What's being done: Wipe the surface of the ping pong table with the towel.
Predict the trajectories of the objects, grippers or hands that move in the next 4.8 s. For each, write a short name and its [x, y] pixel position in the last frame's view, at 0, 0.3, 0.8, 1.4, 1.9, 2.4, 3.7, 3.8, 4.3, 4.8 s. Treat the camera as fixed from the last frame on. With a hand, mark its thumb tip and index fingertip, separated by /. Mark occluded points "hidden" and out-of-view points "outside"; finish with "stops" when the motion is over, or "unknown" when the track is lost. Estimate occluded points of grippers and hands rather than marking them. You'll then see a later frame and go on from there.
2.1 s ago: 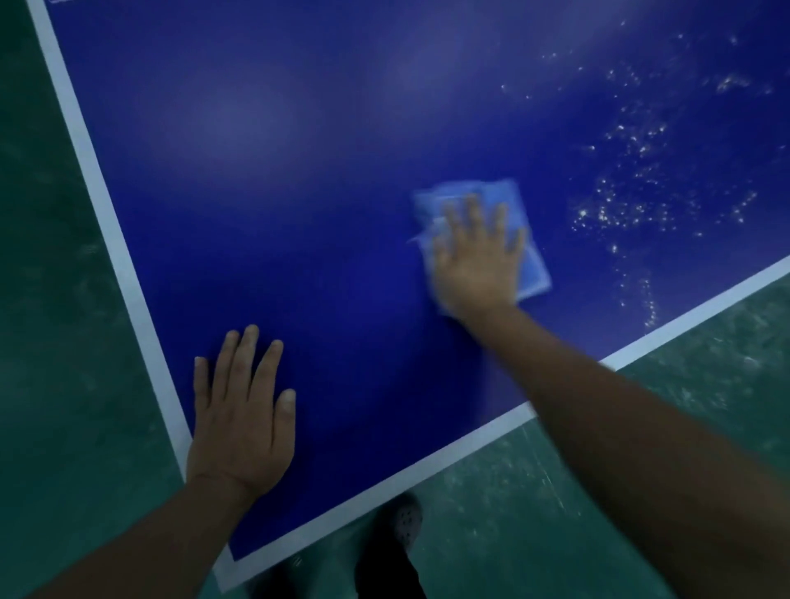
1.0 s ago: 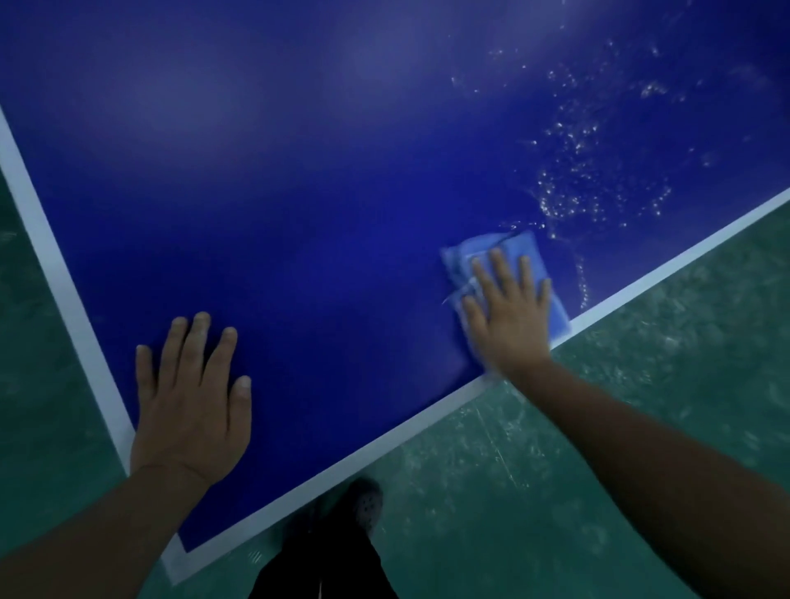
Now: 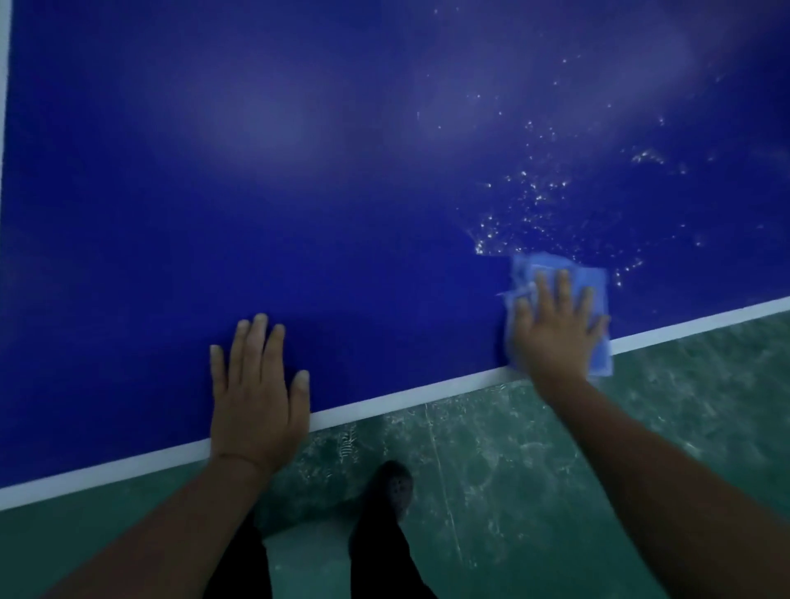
folded blue towel: [559, 316] [451, 348] [483, 340] [477, 303] [432, 224] [414, 86] [404, 11] outside [458, 16] [441, 91]
left hand: [300, 369]/[273, 329] [304, 372]/[274, 335] [305, 372]/[277, 336] [310, 371]/[277, 336] [316, 276]/[297, 260] [332, 119]/[305, 103] [338, 121]/[306, 126] [339, 114]/[307, 126] [333, 120]/[306, 118] [334, 119]/[305, 115]
right hand: [525, 298]/[544, 274] [414, 357]/[418, 317] [441, 345]/[450, 302] [437, 312]/[434, 278] [405, 240]/[392, 216] [387, 91]/[374, 74] [384, 11]/outside outside [429, 14]/outside [431, 120]/[408, 104]

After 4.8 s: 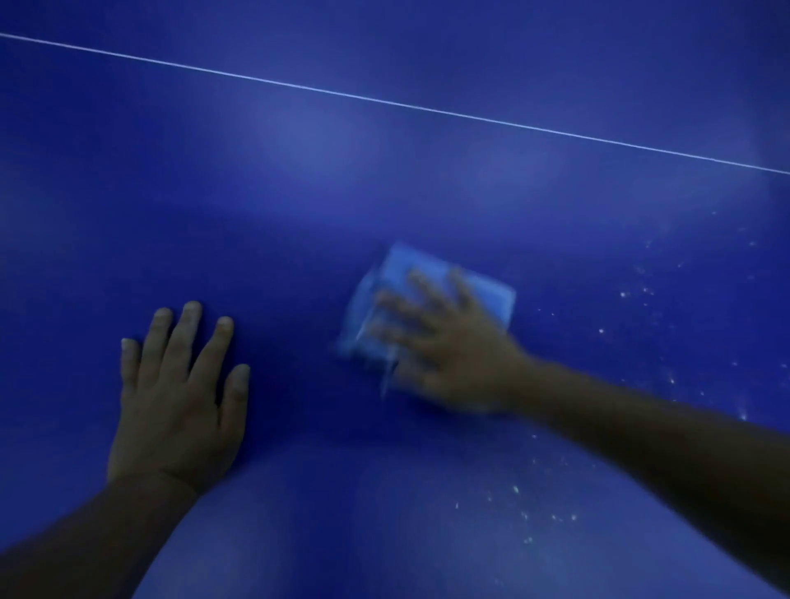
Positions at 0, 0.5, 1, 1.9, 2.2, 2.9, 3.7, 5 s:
folded blue towel: [428, 321] [454, 384] [399, 404] [511, 220] [478, 450] [538, 450] outside outside
left hand: [238, 365]/[216, 322] [237, 365]/[216, 319] [229, 369]/[214, 319] [214, 365]/[195, 321] [218, 368]/[195, 322] outside outside outside
right hand: [400, 365]/[378, 323] [428, 428]/[400, 386] [362, 460]/[339, 410] [465, 225]/[465, 188] [451, 493]/[418, 453] [482, 453]/[486, 392] outside outside

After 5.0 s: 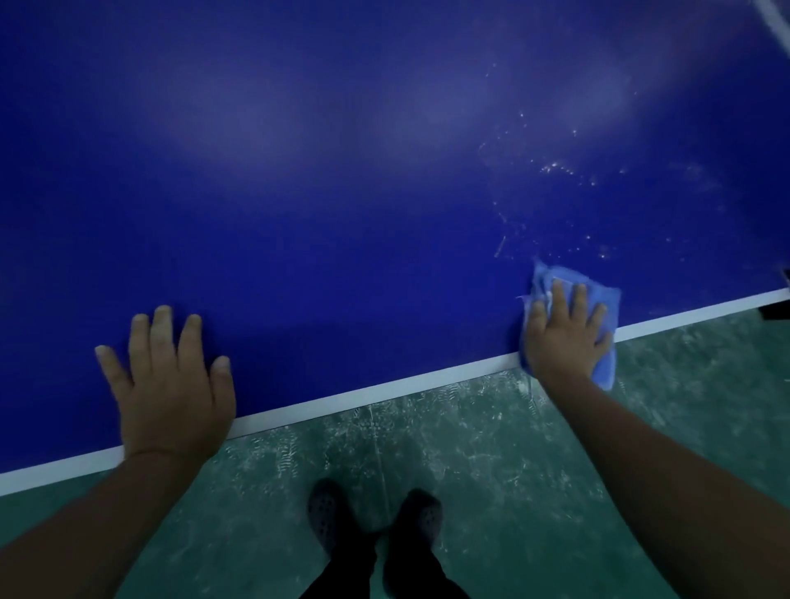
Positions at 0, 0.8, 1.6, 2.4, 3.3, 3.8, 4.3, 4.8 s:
folded blue towel: [571, 325] [422, 235] [578, 298] [444, 354] [502, 249] [414, 255] [494, 296] [541, 316]
left hand: [218, 358]/[187, 328] [370, 345]/[332, 319] [367, 352]/[336, 320] [183, 381]/[146, 352] [190, 381]/[164, 353] [191, 380]/[166, 353] [193, 381]/[169, 355] [271, 391]/[250, 350]
right hand: [542, 301]/[561, 282] [383, 228]/[389, 198] [547, 278]/[560, 256] [437, 325]/[414, 322] [465, 231]/[467, 205] [375, 261]/[362, 233] [454, 279]/[459, 252] [507, 295]/[517, 267]

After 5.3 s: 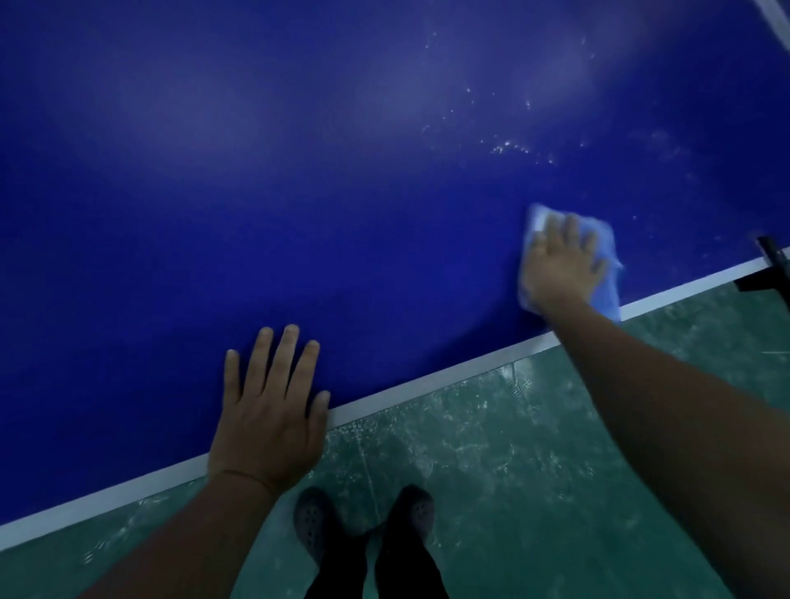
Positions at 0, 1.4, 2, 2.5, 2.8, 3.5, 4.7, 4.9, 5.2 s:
folded blue towel: [571, 266] [426, 95] [398, 64] [351, 17] outside outside outside [458, 29] [492, 9]
left hand: [321, 392]/[303, 349] [345, 119]/[313, 111] [329, 104]/[298, 101] [328, 113]/[297, 103] [329, 115]/[297, 105] [331, 119]/[296, 110] [332, 105]/[295, 98] stops
right hand: [541, 235]/[558, 213] [404, 115]/[377, 110] [378, 85]/[353, 77] [321, 22]/[301, 10] outside outside outside [432, 47]/[411, 32] [459, 16]/[443, 2]

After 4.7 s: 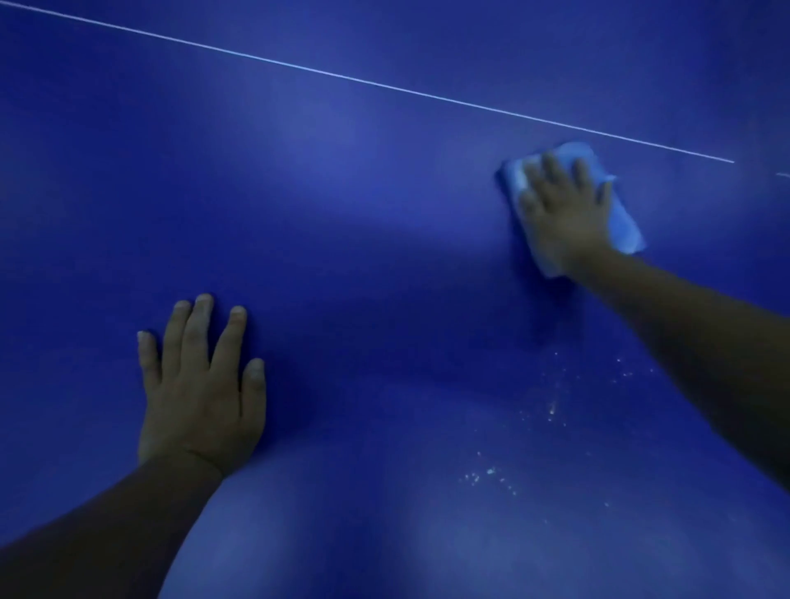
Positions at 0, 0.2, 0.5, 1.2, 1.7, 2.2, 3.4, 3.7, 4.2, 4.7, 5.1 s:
folded blue towel: [570, 207] [497, 270] [555, 262] [489, 346] [521, 513] outside outside outside outside [629, 286] [611, 268]
left hand: [253, 357]/[228, 311] [252, 360]/[229, 313] [253, 358]/[227, 311] [258, 367]/[231, 311] [255, 546]/[254, 467] outside outside outside outside [521, 351]/[487, 297] [507, 351]/[480, 308]
right hand: [526, 192]/[526, 158] [451, 281]/[437, 245] [505, 256]/[497, 220] [437, 349]/[428, 304] [462, 517]/[455, 454] [431, 587]/[448, 523] outside outside outside [591, 302]/[567, 267] [572, 268]/[557, 234]

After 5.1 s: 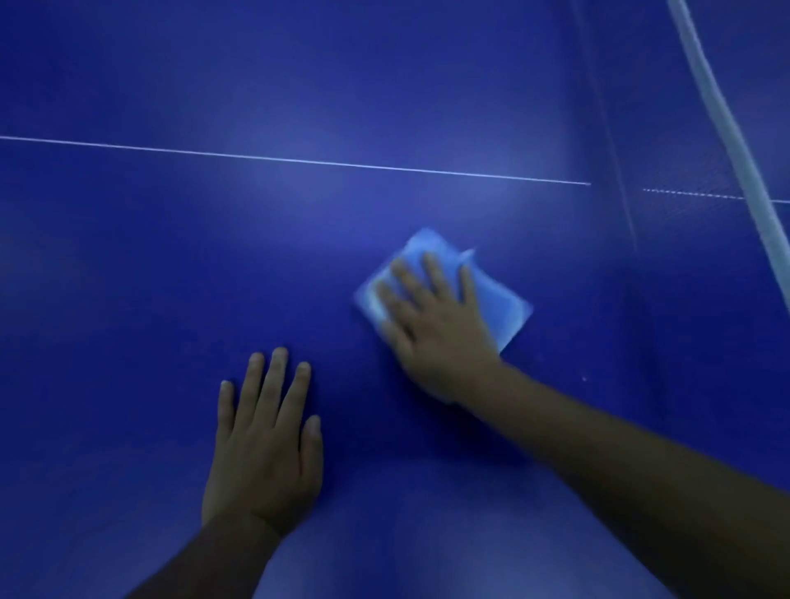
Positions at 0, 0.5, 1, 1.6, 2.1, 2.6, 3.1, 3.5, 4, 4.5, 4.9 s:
folded blue towel: [442, 310] [548, 232] [548, 253] [518, 360] [517, 462] outside outside outside outside [545, 527] [548, 339]
left hand: [310, 416]/[300, 368] [311, 419]/[299, 369] [313, 418]/[297, 367] [314, 415]/[298, 361] [313, 416]/[298, 359] [317, 417]/[297, 362] [338, 586]/[362, 509] [343, 585]/[362, 509] [377, 588]/[387, 503] [431, 423]/[424, 364] [425, 424]/[421, 375]
right hand: [393, 315]/[388, 279] [509, 201]/[527, 183] [516, 216]/[539, 200] [468, 324]/[491, 295] [458, 435]/[474, 390] [525, 546]/[558, 508] outside outside outside [489, 485]/[502, 441] [507, 301]/[525, 274]

